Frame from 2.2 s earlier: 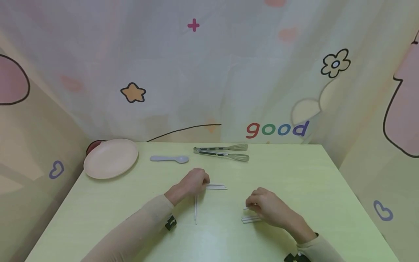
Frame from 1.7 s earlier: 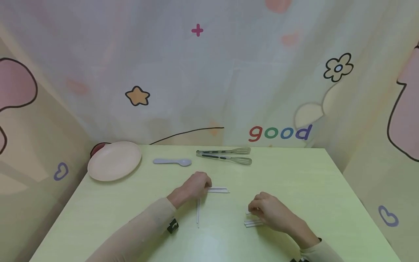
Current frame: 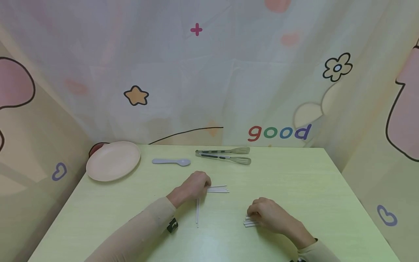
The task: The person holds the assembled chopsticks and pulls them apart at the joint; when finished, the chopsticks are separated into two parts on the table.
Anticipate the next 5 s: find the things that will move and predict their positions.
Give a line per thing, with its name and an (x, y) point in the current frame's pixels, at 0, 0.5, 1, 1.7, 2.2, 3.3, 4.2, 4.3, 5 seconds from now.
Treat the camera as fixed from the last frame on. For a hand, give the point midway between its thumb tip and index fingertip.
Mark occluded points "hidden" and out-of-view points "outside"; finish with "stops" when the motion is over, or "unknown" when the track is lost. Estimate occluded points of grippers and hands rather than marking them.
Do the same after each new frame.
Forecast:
thin white chopstick tip half: (196, 215) (196, 215) (196, 215) (196, 215) (196, 215) (196, 213) (193, 210) (192, 210) (184, 208)
left hand: (211, 182) (211, 183) (210, 183) (209, 183) (204, 188) (198, 200) (195, 201) (194, 201) (189, 200)

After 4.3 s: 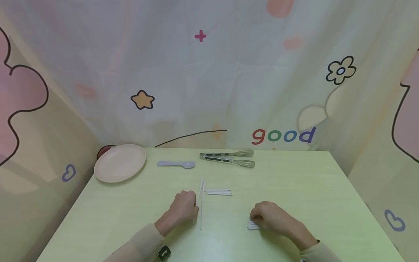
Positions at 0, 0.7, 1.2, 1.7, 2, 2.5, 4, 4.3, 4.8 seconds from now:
thin white chopstick tip half: (196, 212) (188, 210) (186, 208) (186, 206) (186, 203) (185, 199) (196, 192) (198, 192) (202, 190)
white chopstick handle half: (200, 190) (198, 188) (201, 185) (203, 183) (204, 181) (205, 177) (226, 183) (228, 186) (233, 188)
left hand: (197, 203) (193, 201) (193, 197) (192, 194) (193, 193) (193, 189) (205, 188) (208, 187) (212, 185)
right hand: (253, 214) (253, 215) (253, 211) (253, 206) (253, 203) (252, 197) (241, 177) (238, 179) (234, 182)

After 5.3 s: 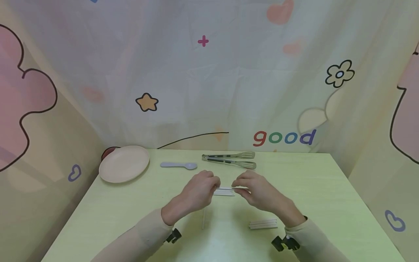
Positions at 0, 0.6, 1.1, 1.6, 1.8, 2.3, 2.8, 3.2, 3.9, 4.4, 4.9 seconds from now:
thin white chopstick tip half: (210, 188) (211, 188) (211, 187) (179, 174) (187, 176) (197, 178) (202, 178) (204, 178) (211, 179) (212, 180) (213, 182)
white chopstick handle half: (238, 188) (239, 188) (238, 187) (277, 179) (269, 179) (266, 185) (264, 187) (264, 189) (264, 195) (264, 199) (263, 203)
left hand: (218, 183) (216, 183) (215, 183) (184, 172) (191, 173) (201, 175) (203, 176) (206, 176) (211, 176) stops
right hand: (234, 186) (236, 185) (237, 183) (269, 174) (263, 175) (259, 181) (258, 183) (257, 185) (258, 190) (257, 194) (257, 198)

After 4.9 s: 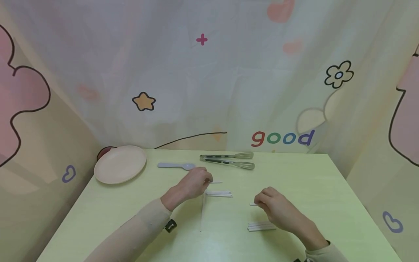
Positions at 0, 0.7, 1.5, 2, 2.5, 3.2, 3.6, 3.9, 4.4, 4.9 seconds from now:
thin white chopstick tip half: (211, 183) (213, 185) (216, 187) (217, 188) stops
white chopstick handle half: (263, 205) (262, 210) (261, 215) (261, 217) stops
left hand: (213, 179) (214, 181) (216, 183) stops
right hand: (256, 199) (255, 204) (254, 209) (255, 211) stops

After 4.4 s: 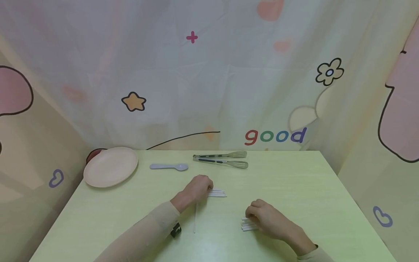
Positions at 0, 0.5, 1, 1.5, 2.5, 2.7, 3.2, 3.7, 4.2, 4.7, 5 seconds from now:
thin white chopstick tip half: (195, 221) (195, 221) (195, 221) (195, 221) (195, 221) (195, 221) (195, 220) (192, 219) (189, 219) (185, 218) (182, 215)
left hand: (212, 185) (211, 185) (211, 186) (208, 190) (202, 202) (202, 203) (201, 204) (196, 206) (193, 207) (190, 204) (188, 202)

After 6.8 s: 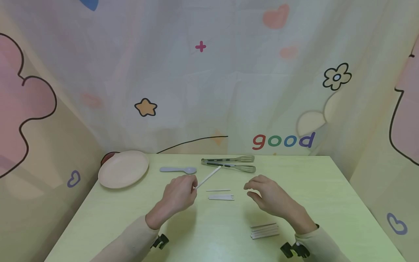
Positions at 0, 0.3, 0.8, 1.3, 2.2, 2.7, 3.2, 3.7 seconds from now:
thin white chopstick tip half: (188, 194) (192, 192) (196, 188) (202, 187) (207, 189) (212, 190) (192, 176) (194, 183)
white chopstick handle half: (211, 175) (216, 175) (224, 178) (230, 181) (234, 185) (240, 186) (263, 178) (268, 183)
left hand: (199, 185) (202, 184) (206, 182) (211, 182) (214, 184) (218, 185) (194, 172) (200, 180)
right hand: (246, 188) (243, 185) (239, 181) (234, 181) (234, 181) (238, 183) (262, 174) (264, 180)

